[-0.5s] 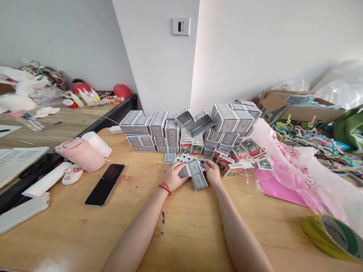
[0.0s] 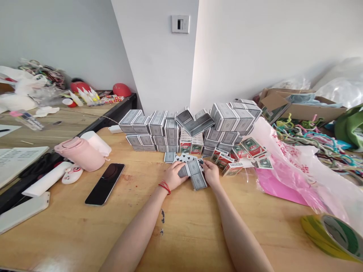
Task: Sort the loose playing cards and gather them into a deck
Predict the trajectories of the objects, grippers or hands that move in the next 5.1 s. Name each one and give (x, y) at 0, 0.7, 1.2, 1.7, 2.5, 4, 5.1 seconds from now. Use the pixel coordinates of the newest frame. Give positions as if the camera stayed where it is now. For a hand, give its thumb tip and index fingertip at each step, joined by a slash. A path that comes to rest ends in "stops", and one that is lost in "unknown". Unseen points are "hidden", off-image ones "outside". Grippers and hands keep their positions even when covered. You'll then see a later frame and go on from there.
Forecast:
bunch of interlocked playing cards: (193, 170) (193, 169) (192, 169) (192, 169) (192, 168) (178, 170) (176, 171)
left hand: (188, 176)/(187, 165) (187, 175)/(187, 162) (187, 175)/(187, 163) (186, 175)/(186, 163) (185, 173)/(186, 161) (162, 155)/(171, 153) unknown

